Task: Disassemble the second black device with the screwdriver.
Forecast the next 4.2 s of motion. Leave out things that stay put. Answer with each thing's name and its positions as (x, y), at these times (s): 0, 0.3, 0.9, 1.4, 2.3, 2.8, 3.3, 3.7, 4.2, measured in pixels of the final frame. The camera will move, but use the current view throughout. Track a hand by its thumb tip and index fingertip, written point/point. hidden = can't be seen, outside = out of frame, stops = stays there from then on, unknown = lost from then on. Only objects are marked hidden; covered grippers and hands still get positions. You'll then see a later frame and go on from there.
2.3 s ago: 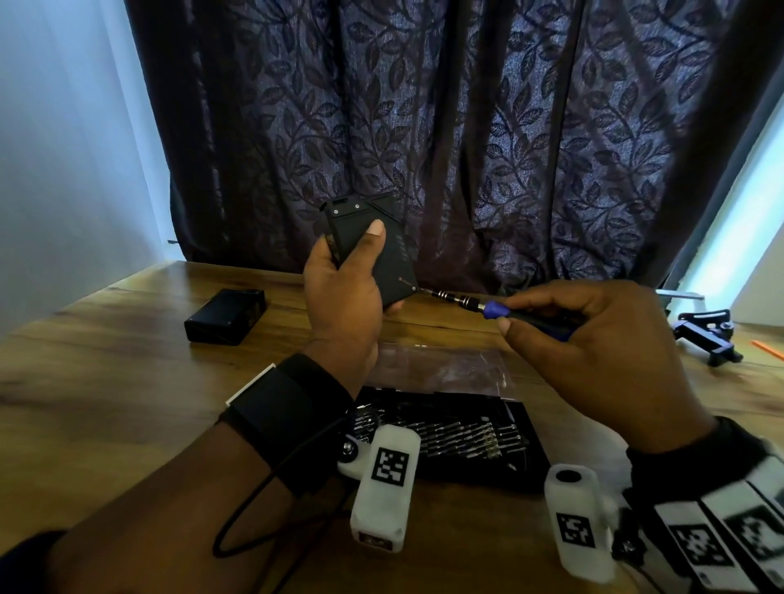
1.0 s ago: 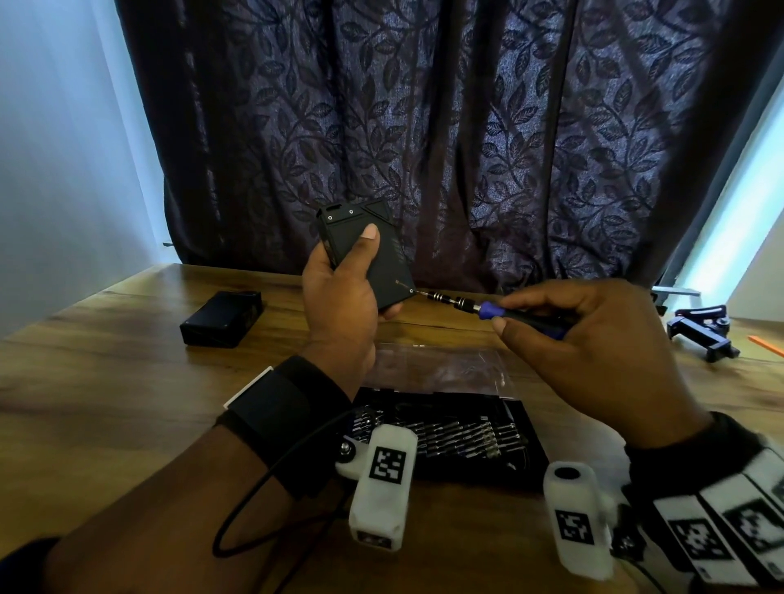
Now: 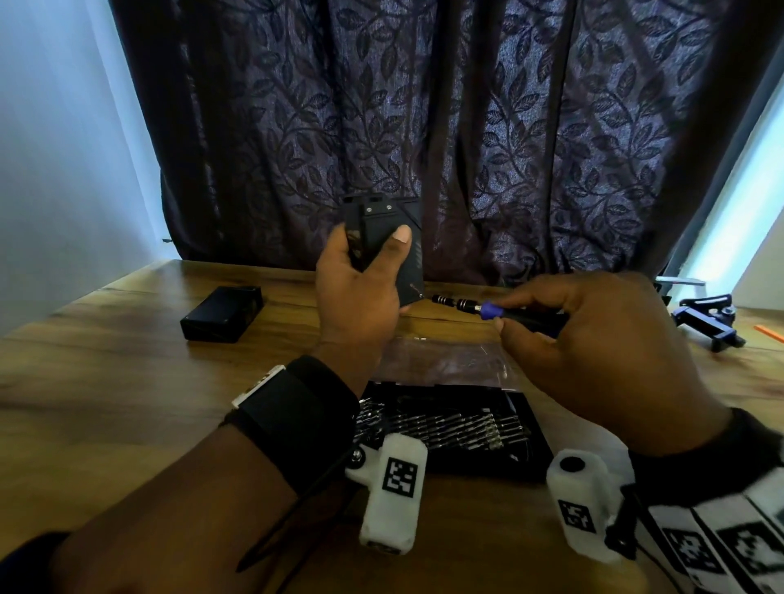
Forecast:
black rectangular device: (387, 250) (392, 253) (395, 254) (395, 254) (391, 256) (390, 260) (404, 261) stops
blue and black screwdriver: (494, 311) (493, 319) (493, 320) (493, 318) (495, 320) (494, 322) (502, 326) stops
left hand: (400, 230)/(392, 225) (408, 236)/(399, 230) (409, 233)/(400, 231) (408, 232)/(399, 229) (402, 232)/(395, 232) (398, 228)/(393, 236) (416, 233)/(408, 237) stops
right hand: (498, 319)/(490, 307) (494, 332)/(509, 328) (496, 313)/(522, 340) (498, 307)/(518, 344) (498, 310)/(530, 345) (491, 315)/(511, 337) (492, 326)/(518, 331) (485, 327)/(517, 320) (488, 332)/(514, 321)

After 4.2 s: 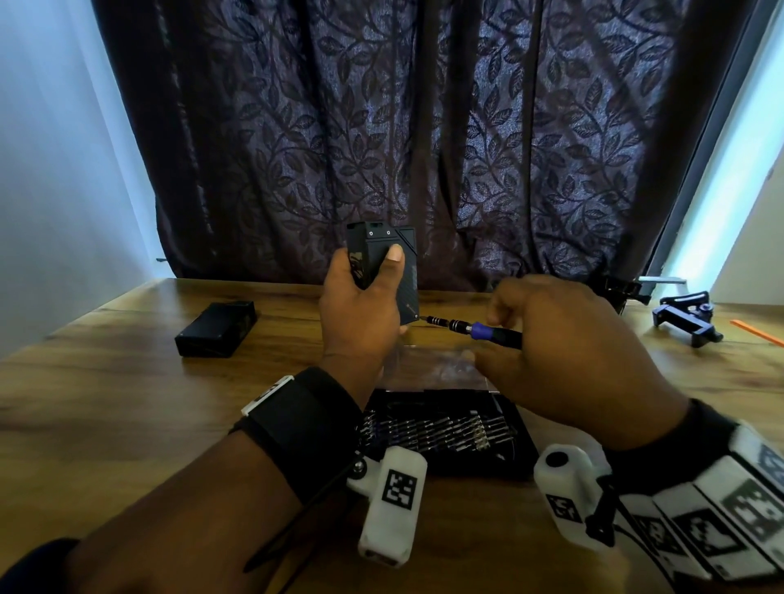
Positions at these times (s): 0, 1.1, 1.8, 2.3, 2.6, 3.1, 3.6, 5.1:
black rectangular device: (386, 271) (386, 277) (381, 278) (414, 287) (467, 319) (454, 337) (402, 307) (410, 310)
blue and black screwdriver: (483, 332) (486, 334) (512, 301) (505, 287) (504, 291) (491, 297) (468, 291) (485, 297)
left hand: (395, 246)/(389, 249) (392, 251)/(389, 255) (430, 296)/(370, 260) (451, 330)/(400, 250) (488, 334)/(471, 280) (431, 258)/(484, 304) (364, 248)/(415, 275) (399, 247)/(418, 284)
right hand: (469, 336)/(493, 325) (485, 346)/(500, 335) (518, 290)/(519, 316) (515, 277)/(506, 286) (480, 302)/(497, 276) (480, 308)/(480, 288) (480, 309)/(477, 287) (496, 290)/(511, 329)

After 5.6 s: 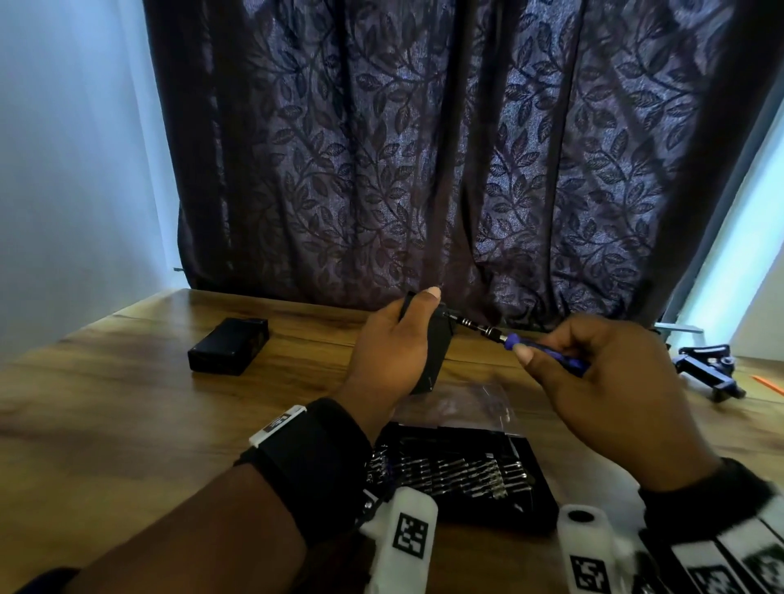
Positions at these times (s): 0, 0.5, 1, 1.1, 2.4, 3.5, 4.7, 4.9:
blue and black screwdriver: (514, 343) (516, 348) (514, 350) (512, 350) (519, 355) (524, 352) (533, 343) (533, 345)
left hand: (430, 287)/(436, 323) (431, 286)/(439, 322) (434, 281)/(442, 312) (431, 279)/(443, 312) (439, 292)/(446, 318) (445, 285)/(455, 329) (442, 287)/(459, 332) (447, 290)/(451, 335)
right hand: (518, 351)/(539, 370) (511, 370)/(534, 363) (522, 343)/(551, 391) (517, 348)/(542, 383) (511, 362)/(537, 361) (536, 332)/(556, 376) (523, 356)/(550, 351) (524, 358)/(553, 356)

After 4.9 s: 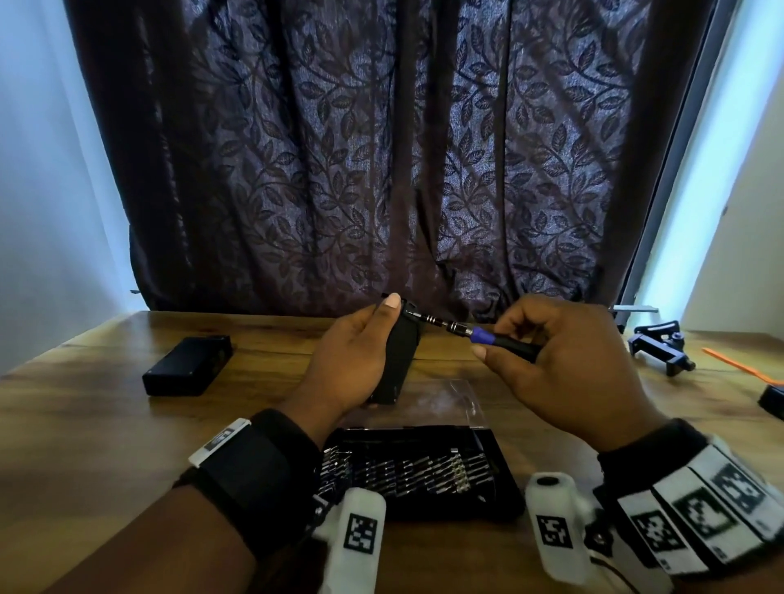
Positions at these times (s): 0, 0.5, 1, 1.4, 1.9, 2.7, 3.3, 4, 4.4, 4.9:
black rectangular device: (398, 352) (399, 351) (400, 353) (400, 354) (400, 356) (403, 354) (397, 348) (364, 310) (354, 301) (358, 303)
blue and black screwdriver: (483, 337) (478, 340) (478, 341) (480, 339) (478, 344) (484, 343) (478, 337) (469, 326) (445, 359) (444, 360)
left hand: (398, 291)/(408, 335) (401, 289)/(403, 337) (404, 295)/(406, 339) (399, 294)/(404, 339) (401, 298)/(405, 341) (403, 297)/(409, 339) (399, 296)/(406, 329) (332, 267)/(366, 294) (314, 260)/(368, 278) (317, 265)/(372, 284)
right hand: (476, 351)/(502, 346) (480, 330)/(504, 369) (481, 330)/(510, 369) (477, 354)/(504, 351) (481, 333)/(502, 368) (470, 357)/(490, 344) (483, 333)/(495, 337) (479, 335)/(479, 321) (458, 367)/(455, 351) (457, 366)/(452, 352)

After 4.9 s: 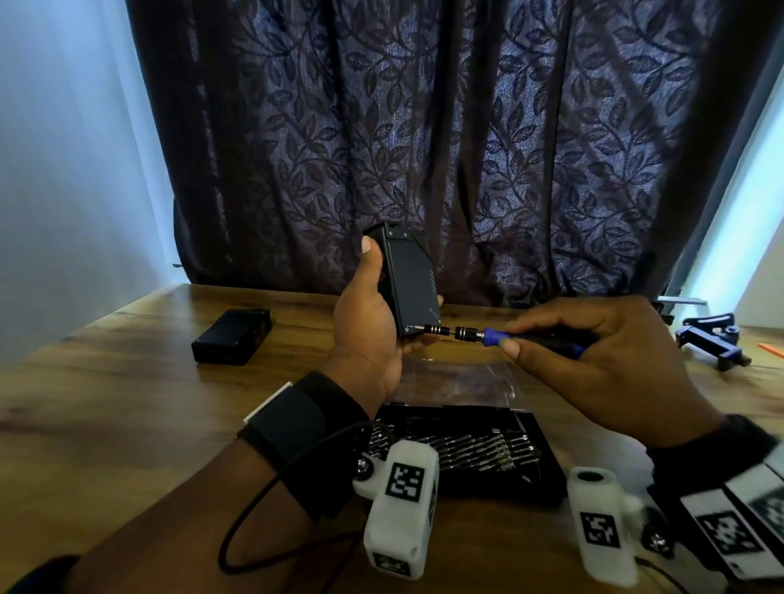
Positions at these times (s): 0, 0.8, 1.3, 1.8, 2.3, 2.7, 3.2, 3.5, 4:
black rectangular device: (405, 279) (404, 283) (405, 284) (410, 288) (414, 285) (413, 288) (417, 291) (419, 295) (424, 299)
blue and black screwdriver: (496, 338) (494, 342) (495, 342) (496, 344) (501, 345) (497, 346) (500, 347) (501, 352) (507, 352)
left hand: (368, 238)/(420, 261) (376, 243)/(429, 272) (376, 242)/(418, 266) (381, 244)/(417, 265) (389, 242)/(420, 270) (388, 245)/(420, 271) (392, 247)/(425, 277) (395, 251)/(423, 277) (401, 256)/(427, 278)
right hand: (510, 345)/(505, 330) (506, 350)/(505, 338) (505, 347)/(507, 337) (506, 348)/(507, 340) (508, 338)/(522, 362) (502, 350)/(521, 361) (505, 352)/(531, 363) (510, 345)/(530, 372) (512, 334)/(548, 375)

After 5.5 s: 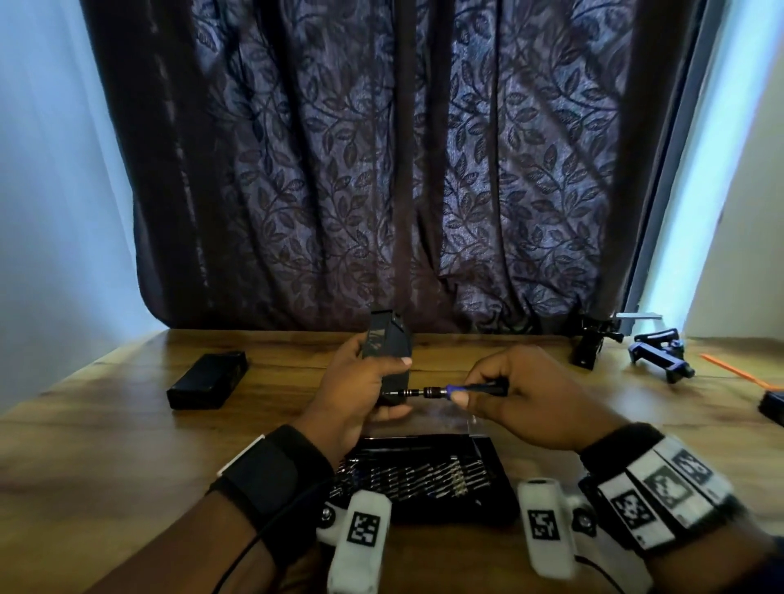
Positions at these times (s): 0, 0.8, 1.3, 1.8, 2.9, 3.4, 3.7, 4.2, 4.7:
black rectangular device: (390, 353) (323, 373) (207, 424) (199, 437) (157, 441) (163, 432) stops
blue and black screwdriver: (454, 391) (487, 356) (480, 365) (476, 374) (256, 388) (252, 395) (254, 395) (276, 359) (593, 336)
left hand: (409, 361)/(397, 340) (327, 348)/(322, 363) (217, 396)/(206, 415) (201, 400)/(186, 425) (210, 440)/(147, 431) (210, 429)/(148, 419) (210, 427)/(150, 415) (246, 357)/(208, 367) (613, 313)/(606, 355)
right hand: (453, 394)/(469, 407) (490, 360)/(486, 377) (494, 363)/(486, 380) (476, 368)/(475, 390) (269, 393)/(255, 388) (267, 397)/(254, 394) (269, 397)/(255, 395) (286, 368)/(276, 374) (604, 345)/(599, 354)

